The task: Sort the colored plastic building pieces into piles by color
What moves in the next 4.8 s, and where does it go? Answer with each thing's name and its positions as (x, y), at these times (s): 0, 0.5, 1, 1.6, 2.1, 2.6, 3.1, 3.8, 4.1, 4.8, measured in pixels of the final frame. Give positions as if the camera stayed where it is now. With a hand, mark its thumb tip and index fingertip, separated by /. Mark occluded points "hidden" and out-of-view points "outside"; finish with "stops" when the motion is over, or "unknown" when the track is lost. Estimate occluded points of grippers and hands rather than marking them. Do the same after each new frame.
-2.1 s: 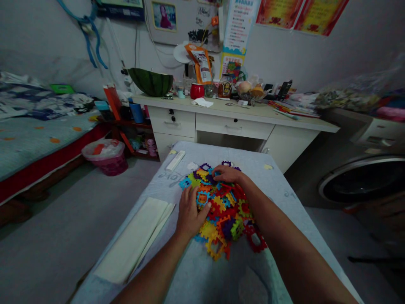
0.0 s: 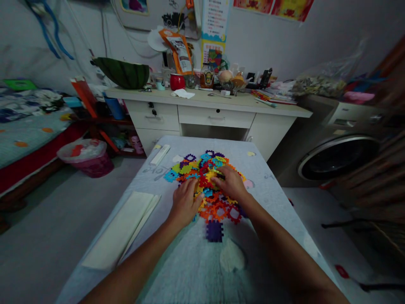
pile of colorful plastic pieces: (208, 187) (208, 187) (208, 189) (206, 198) stops
purple frame piece: hidden (218, 154) (217, 155) hidden hidden (208, 163) (224, 149) (216, 151) stops
lime green window piece: hidden hidden hidden hidden hidden hidden (216, 163) (216, 163) (215, 163) (242, 153)
solid lime green piece: hidden (175, 168) (179, 174) stops
left hand: (201, 194)/(200, 181) (186, 173)/(180, 168) (185, 173)/(183, 169) stops
right hand: (212, 178)/(214, 172) (231, 164)/(233, 161) (219, 154)/(219, 155) (206, 161)/(206, 161) (208, 165)/(206, 164) (210, 169)/(209, 168) (225, 152)/(227, 150) (223, 156)/(218, 153) (217, 161)/(217, 157) (241, 156)/(242, 153)

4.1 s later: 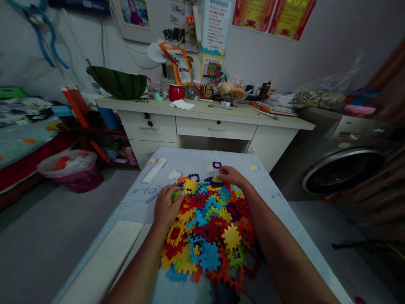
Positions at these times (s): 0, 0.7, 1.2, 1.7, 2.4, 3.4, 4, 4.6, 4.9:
lime green window piece: (216, 179) (245, 167) stops
solid purple piece: hidden (219, 183) (219, 183) (219, 183) (218, 180) (223, 164) (219, 165) stops
orange window piece: hidden (226, 183) (226, 183) (226, 183) (226, 183) (226, 183) (226, 183) (234, 180) (257, 180)
right hand: (219, 177)/(218, 173) (244, 170)/(245, 167) (246, 175)/(242, 169) (220, 172)/(217, 170) (216, 186)/(216, 178) (225, 169)/(223, 162) (225, 177)/(222, 170) (238, 177)/(235, 175) (260, 179)/(259, 176)

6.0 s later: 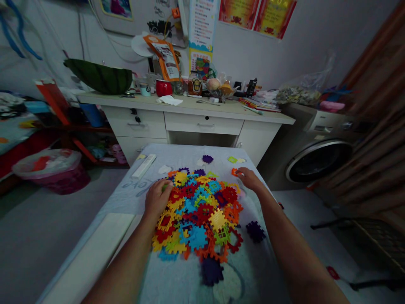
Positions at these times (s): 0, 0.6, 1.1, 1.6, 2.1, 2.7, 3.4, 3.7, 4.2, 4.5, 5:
solid dark purple piece: (256, 231) (256, 231) (256, 231) (256, 231) (256, 231) (256, 231) (255, 225) (251, 204) (221, 169) (213, 156) (212, 156)
right hand: (239, 175)/(234, 174) (226, 185)/(226, 179) (225, 167)/(226, 166) (230, 166)/(232, 163) (210, 167)/(209, 162) (211, 165)/(212, 160) (256, 236)/(248, 219) (251, 211)/(246, 196) (218, 171)/(222, 166) (209, 160)/(214, 154) (216, 163)/(215, 157)

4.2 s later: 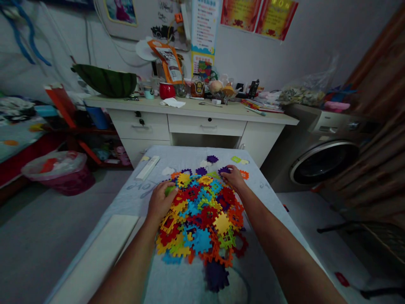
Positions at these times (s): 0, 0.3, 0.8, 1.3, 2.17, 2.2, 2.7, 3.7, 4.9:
solid dark purple piece: (224, 171) (216, 158) stops
purple toothed piece: (201, 171) (201, 171) (201, 171) (200, 171) (210, 159) stops
purple frame piece: (186, 172) (186, 172) (186, 172) (186, 172) (186, 172) (186, 172) (186, 172) (192, 166) (201, 160)
orange frame piece: (175, 176) (175, 176) (175, 176) (175, 176) (175, 176) (175, 176) (175, 176) hidden (181, 170)
left hand: (176, 189)/(175, 186) (176, 189)/(176, 187) (176, 189)/(176, 186) (174, 187)/(173, 184) (174, 187)/(173, 184) (174, 187)/(173, 184) (174, 186)/(173, 183) (174, 187)/(169, 179) (173, 187)/(170, 181)
right hand: (221, 173)/(226, 167) (212, 161)/(217, 155) (219, 164)/(218, 158) (204, 174)/(201, 169) (210, 160)/(210, 157) (211, 161)/(209, 157) (193, 175)/(187, 171) (195, 166)/(194, 163) (187, 174)/(181, 168)

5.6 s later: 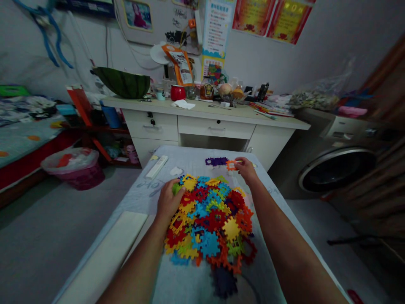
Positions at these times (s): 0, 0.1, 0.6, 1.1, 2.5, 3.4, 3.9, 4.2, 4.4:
orange frame piece: (232, 165) (246, 169) (251, 177) (253, 181) (257, 179) stops
light blue piece: hidden hidden hidden hidden hidden (214, 198) (214, 198) (205, 208) (203, 209)
right hand: (234, 165)/(235, 161) (249, 168)/(251, 166) (256, 180)/(253, 176) (250, 181)/(248, 177) (267, 195)/(264, 192) (227, 195)/(221, 192) (214, 203)/(207, 201) (202, 216)/(201, 202) (201, 221)/(199, 201)

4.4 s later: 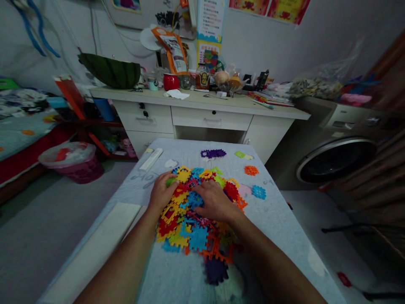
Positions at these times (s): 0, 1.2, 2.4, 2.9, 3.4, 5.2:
light blue piece: (196, 200) (259, 187) (257, 190) stops
lime green frame piece: hidden (219, 182) (216, 175) (245, 154) stops
right hand: (193, 212)/(191, 193) (257, 188)/(255, 182) (220, 178)/(219, 174) (246, 154)/(249, 152) (244, 153)/(246, 151) (248, 154)/(247, 153)

